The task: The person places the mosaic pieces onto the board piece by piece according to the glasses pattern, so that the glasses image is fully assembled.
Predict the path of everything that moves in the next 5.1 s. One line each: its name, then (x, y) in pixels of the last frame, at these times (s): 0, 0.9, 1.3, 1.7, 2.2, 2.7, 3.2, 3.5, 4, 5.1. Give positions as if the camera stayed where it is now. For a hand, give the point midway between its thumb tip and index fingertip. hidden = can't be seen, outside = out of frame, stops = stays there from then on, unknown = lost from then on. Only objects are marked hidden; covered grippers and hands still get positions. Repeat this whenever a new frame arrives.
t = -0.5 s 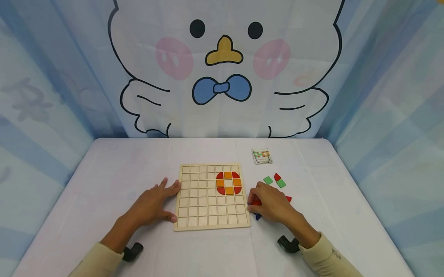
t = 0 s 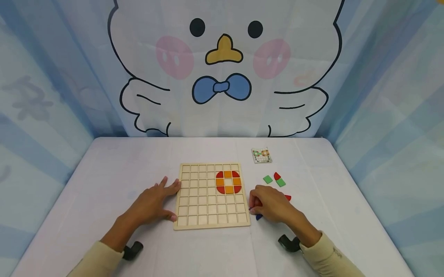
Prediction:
blue semicircle tile: (251, 209) (242, 196) (239, 194) (240, 192) (238, 199) stops
blue semicircle tile: (256, 210) (256, 210) (256, 210) (256, 210) (256, 210) (256, 210) (256, 210) (256, 210) (257, 212) (246, 208)
right hand: (251, 208) (242, 197) (240, 194) (240, 192) (238, 195) (237, 197) (250, 195) (257, 204) (258, 213) (246, 206)

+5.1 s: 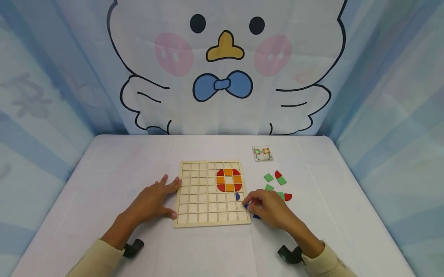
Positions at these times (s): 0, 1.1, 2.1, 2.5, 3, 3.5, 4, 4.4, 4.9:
right hand: (247, 205) (240, 204) (240, 204) (243, 201) (262, 187) (268, 185) stops

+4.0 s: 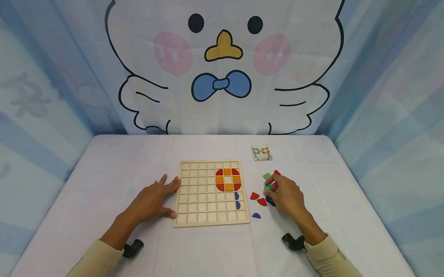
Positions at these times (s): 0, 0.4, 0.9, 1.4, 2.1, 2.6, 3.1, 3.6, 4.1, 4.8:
blue semicircle tile: (268, 199) (268, 199) (268, 199) (268, 199) (269, 203) (268, 201) (268, 201) hidden hidden (242, 200)
right hand: (266, 188) (266, 188) (266, 187) (265, 187) (265, 190) (267, 201) (268, 201) (266, 203) (255, 201) (244, 199)

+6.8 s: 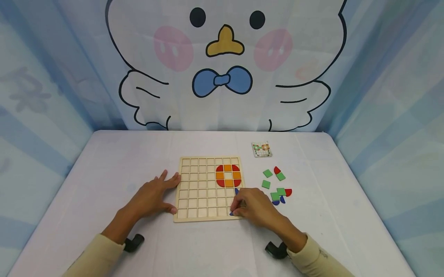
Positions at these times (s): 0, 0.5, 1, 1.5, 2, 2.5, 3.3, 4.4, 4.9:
green square tile: (266, 185) (266, 185) (266, 184) (258, 185) (237, 180) (218, 177) (211, 177) stops
right hand: (233, 210) (253, 189) (266, 184) (260, 183) (239, 178) (221, 174) (213, 174) (256, 171) (267, 172)

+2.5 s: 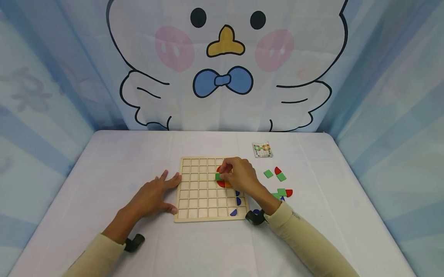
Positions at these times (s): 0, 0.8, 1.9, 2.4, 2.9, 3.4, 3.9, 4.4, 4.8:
green square tile: (268, 174) (268, 174) (268, 174) (268, 173) (267, 174) (252, 174) (233, 173) (216, 172) (207, 174)
right hand: (221, 175) (214, 174) (256, 171) (267, 172) (266, 173) (255, 172) (235, 170) (218, 169) (210, 171)

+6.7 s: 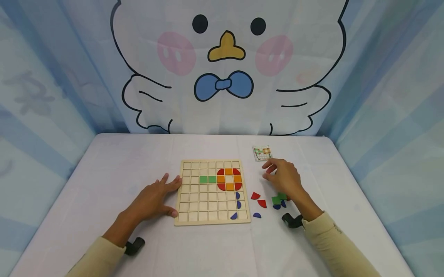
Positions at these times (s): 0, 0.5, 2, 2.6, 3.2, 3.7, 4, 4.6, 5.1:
red quarter-circle tile: (278, 174) (278, 173) (244, 170) (226, 171) (210, 171) (204, 172) stops
right hand: (264, 171) (277, 172) (246, 170) (225, 170) (213, 171) (206, 171) (205, 172) (209, 171) (232, 170)

